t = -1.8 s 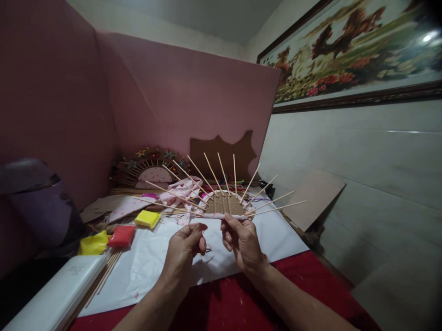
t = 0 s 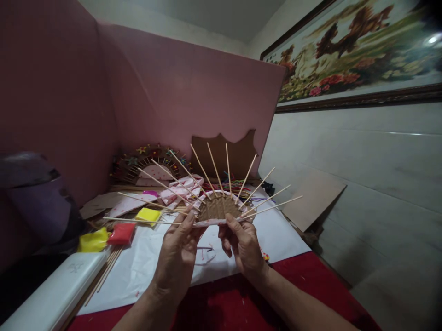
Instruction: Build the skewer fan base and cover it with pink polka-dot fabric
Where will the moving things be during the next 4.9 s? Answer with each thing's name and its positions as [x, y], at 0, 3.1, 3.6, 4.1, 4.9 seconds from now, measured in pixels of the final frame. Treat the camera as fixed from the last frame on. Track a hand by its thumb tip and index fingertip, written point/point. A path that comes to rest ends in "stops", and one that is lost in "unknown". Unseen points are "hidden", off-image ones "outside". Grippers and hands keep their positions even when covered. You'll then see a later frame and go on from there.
cardboard fan base with skewers: [216, 209] hidden hidden [200, 228] [202, 226]
colorful patterned hot glue gun: [264, 257] [252, 216] [245, 239] [218, 253] [214, 236]
right hand: [228, 215]/[221, 229] [250, 234]/[259, 247] [243, 259]/[240, 264] [222, 282]/[219, 278] [214, 258]/[210, 260]

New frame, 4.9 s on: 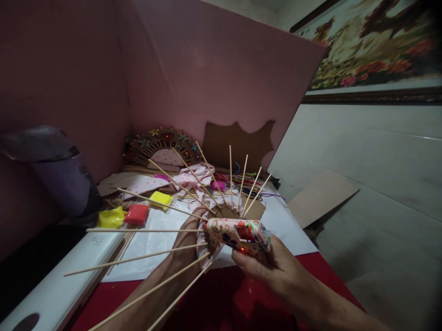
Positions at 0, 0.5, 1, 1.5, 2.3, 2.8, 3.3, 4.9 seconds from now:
cardboard fan base with skewers: [218, 218] [214, 232] [215, 232] [216, 232] [215, 234] [214, 235] [218, 226] [219, 222]
colorful patterned hot glue gun: [238, 234] [240, 227] [241, 222] [245, 215] [240, 227] [240, 228] [250, 212] [263, 209]
left hand: [215, 204]/[231, 207] [214, 210]/[219, 214] [215, 209]/[221, 210] [215, 207]/[225, 208] [221, 211]/[225, 207] [221, 210]/[226, 206] [222, 214]/[224, 208] [210, 210]/[214, 198]
right hand: [235, 254]/[228, 254] [238, 247]/[236, 256] [238, 235]/[235, 244] [239, 229]/[245, 246] [238, 242]/[241, 256] [238, 242]/[240, 255] [245, 224]/[259, 243] [257, 222]/[271, 240]

